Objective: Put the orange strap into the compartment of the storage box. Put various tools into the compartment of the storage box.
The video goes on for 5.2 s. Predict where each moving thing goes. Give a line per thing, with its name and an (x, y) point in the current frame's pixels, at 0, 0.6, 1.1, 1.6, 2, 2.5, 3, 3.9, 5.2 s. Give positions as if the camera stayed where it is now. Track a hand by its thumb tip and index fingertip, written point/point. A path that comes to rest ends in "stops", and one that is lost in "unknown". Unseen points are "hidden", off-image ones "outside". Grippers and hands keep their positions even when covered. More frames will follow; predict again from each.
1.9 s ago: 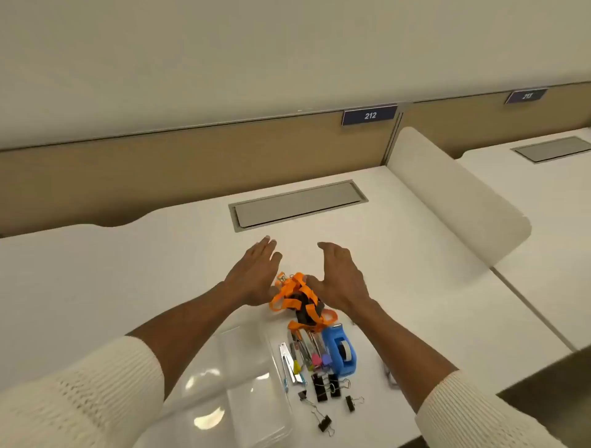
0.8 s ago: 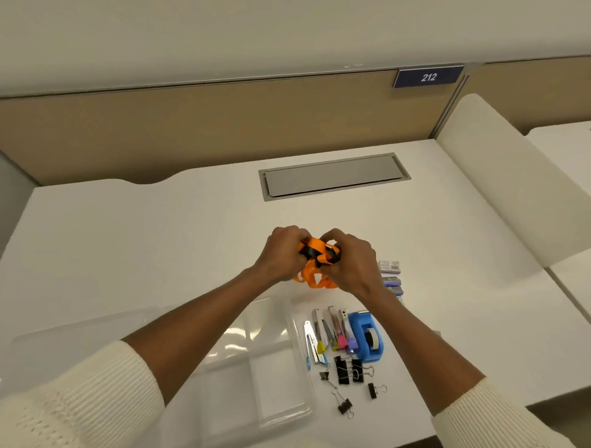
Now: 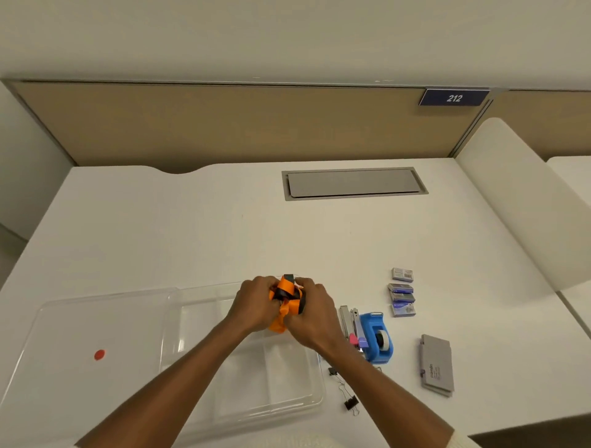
orange lanyard strap: (287, 299) (287, 297) (294, 304) (296, 308) (291, 309) (286, 297) (300, 319) (284, 311) (284, 311)
pink and purple staplers: (353, 329) (353, 329) (353, 329) (353, 329) (353, 329) (353, 329) (353, 329) (351, 311) (411, 297)
light blue stapler: (325, 336) (325, 336) (325, 336) (325, 336) (325, 336) (325, 336) (325, 336) (325, 336) (350, 306)
yellow stapler: (332, 333) (332, 333) (332, 333) (332, 333) (332, 333) (332, 333) (332, 333) (332, 333) (347, 295)
left hand: (278, 300)/(287, 292) (279, 312)/(280, 317) (284, 305)/(286, 294) (287, 313)/(292, 294) (283, 310)/(286, 297) (285, 313)/(287, 314) (279, 331)/(283, 319) (324, 321)/(331, 307) (345, 317)/(342, 301)
right hand: (286, 311)/(289, 281) (291, 323)/(285, 321) (327, 297)/(324, 281) (308, 297)/(314, 291) (300, 298)/(296, 296) (300, 328)/(298, 326) (347, 315)/(342, 308) (349, 309)/(358, 302) (403, 292)/(415, 288)

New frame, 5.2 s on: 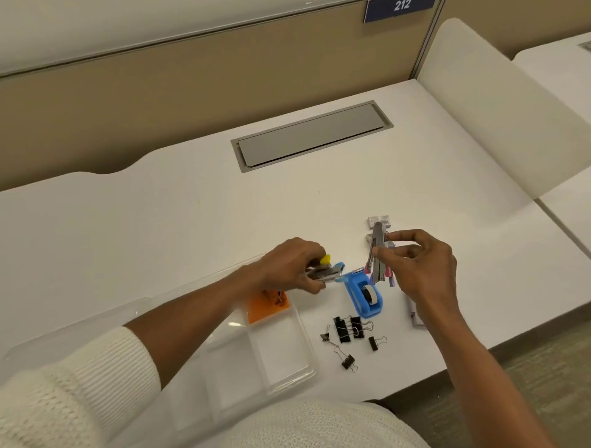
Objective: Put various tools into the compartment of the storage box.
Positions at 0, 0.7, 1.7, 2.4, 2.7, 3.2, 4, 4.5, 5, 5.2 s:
pink and purple staplers: (380, 255) (265, 340) (259, 365) stops
light blue stapler: (327, 272) (214, 322) (248, 371) (285, 348) (285, 348) (284, 342) (272, 356) (267, 348) (270, 353) (270, 352)
yellow stapler: (320, 263) (198, 323) (235, 368) (233, 378) (227, 382) (230, 379) (231, 381) (225, 380) stops
left hand: (324, 284)/(317, 270) (220, 327)/(215, 314) (250, 377)/(243, 367) (242, 378)/(227, 370) (235, 379)/(220, 374) (237, 374)/(223, 372) (238, 378)/(224, 373) (232, 377)/(218, 373) stops
right hand: (374, 248)/(387, 239) (264, 346)/(271, 325) (244, 349)/(250, 336) (283, 336)/(288, 314) (280, 332)/(279, 330) (277, 345)/(280, 326) (273, 374)/(271, 347) (266, 355)/(263, 323) (275, 373)/(265, 333) (280, 376)/(267, 340)

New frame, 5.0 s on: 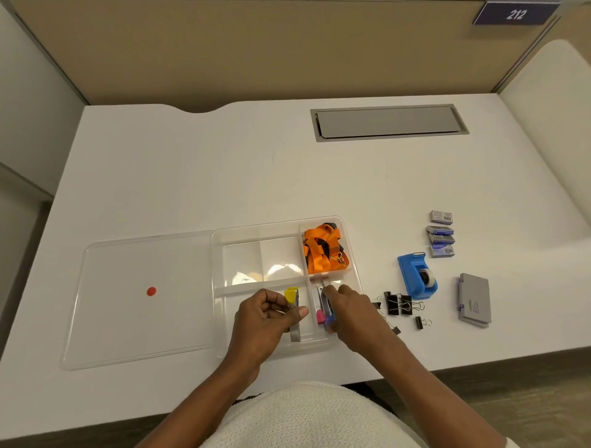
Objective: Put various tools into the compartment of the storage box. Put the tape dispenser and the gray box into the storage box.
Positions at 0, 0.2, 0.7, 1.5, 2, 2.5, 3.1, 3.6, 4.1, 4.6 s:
yellow stapler: (293, 312) (291, 312) (312, 307) (349, 309) (339, 294) (340, 303) (335, 287) (342, 307) hidden hidden
left hand: (305, 308)/(289, 304) (304, 308)/(288, 303) (317, 303)/(314, 293) (323, 310)/(319, 292) (325, 311)/(301, 265) (324, 311)/(301, 265) (325, 310)/(302, 265) (333, 309)/(304, 263) (437, 295)/(417, 251) (431, 296)/(424, 257)
right hand: (326, 323)/(323, 287) (330, 328)/(324, 293) (334, 294)/(332, 276) (354, 313)/(369, 310) (343, 316)/(351, 304) (332, 324)/(342, 303) (333, 340)/(341, 312) (350, 319)/(348, 300) (464, 302)/(492, 293) (461, 294)/(491, 294)

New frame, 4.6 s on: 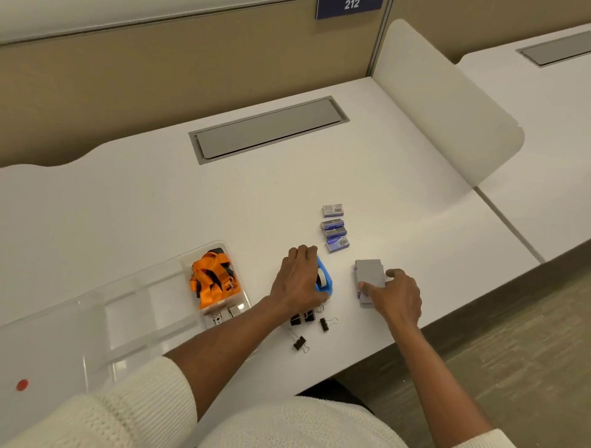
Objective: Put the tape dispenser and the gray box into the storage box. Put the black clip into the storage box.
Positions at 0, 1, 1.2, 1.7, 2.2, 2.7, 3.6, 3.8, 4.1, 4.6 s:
blue tape dispenser: (322, 277) (110, 310) (112, 312) (127, 318) (129, 317) (121, 319) stops
flat gray box: (369, 279) (180, 281) (165, 288) (150, 299) (160, 304) (166, 299) stops
large black binder clips: (304, 317) (304, 317) (304, 317) (304, 317) (304, 317) (304, 317) (319, 292) (326, 284) (323, 284) (298, 294)
small black binder clips: (299, 343) (299, 343) (299, 343) (299, 343) (299, 343) (299, 343) (305, 299) (305, 298) (305, 299) (254, 318)
left hand: (329, 295)/(316, 257) (122, 332)/(93, 283) (119, 335)/(99, 286) (118, 336)/(117, 293) (112, 335)/(113, 297) (257, 325)/(246, 301) (308, 346)/(296, 313) (299, 335)/(302, 303) (300, 347)/(302, 328) (265, 313)/(262, 313)
right hand: (358, 283)/(388, 273) (178, 281)/(186, 259) (160, 286)/(171, 265) (147, 303)/(159, 274) (170, 324)/(170, 307) (282, 299)/(279, 273) (317, 305)/(309, 283) (324, 298)/(319, 276) (322, 298)/(313, 278) (306, 305)/(291, 288)

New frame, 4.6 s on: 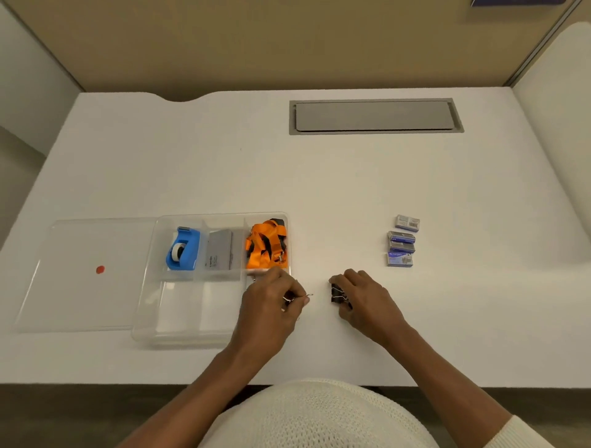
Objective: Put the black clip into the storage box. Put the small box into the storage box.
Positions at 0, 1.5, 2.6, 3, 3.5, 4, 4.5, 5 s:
large black binder clips: (339, 293) (215, 302) (222, 304) stops
small black binder clips: (292, 298) (215, 321) stops
small gray and blue staple boxes: (400, 255) (400, 255) (400, 255) (400, 255) (400, 255) (400, 255) (400, 255) (417, 257)
left hand: (304, 298)/(301, 297) (145, 267)/(138, 262) (143, 270)/(139, 268) (143, 271)/(140, 267) (144, 269)/(135, 266) (268, 244)/(259, 241) (392, 235)/(390, 212) (409, 237)/(409, 217)
right hand: (344, 307)/(335, 284) (199, 302)/(208, 288) (205, 261)/(209, 250) (175, 249)/(180, 243) (191, 247)/(187, 235) (351, 258)/(364, 254) (380, 249)/(424, 251) (406, 258)/(429, 250)

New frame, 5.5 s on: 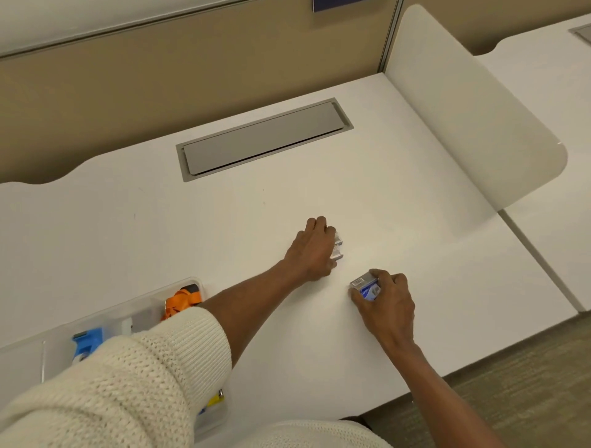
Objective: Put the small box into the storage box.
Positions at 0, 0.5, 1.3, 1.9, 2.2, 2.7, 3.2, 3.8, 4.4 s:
small gray staple boxes: (336, 248) (320, 263) (75, 425) (118, 411) (117, 419) (115, 431) hidden hidden (124, 420)
small gray and blue staple boxes: (366, 286) (357, 281) (152, 394) (114, 424) (121, 421) (112, 423) (120, 428) (124, 416) (94, 428)
left hand: (334, 261)/(327, 238) (326, 282)/(315, 259) outside/(41, 434) (96, 447)/(71, 445) (99, 437)/(81, 435) (82, 439)/(58, 447) (90, 445)/(95, 418) (93, 443)/(90, 415) outside/(27, 444)
right hand: (352, 290)/(372, 273) (341, 287)/(357, 269) (131, 425)/(143, 375) outside/(110, 405) outside/(118, 403) outside/(111, 403) outside/(116, 408) (96, 447)/(121, 394) outside/(83, 402)

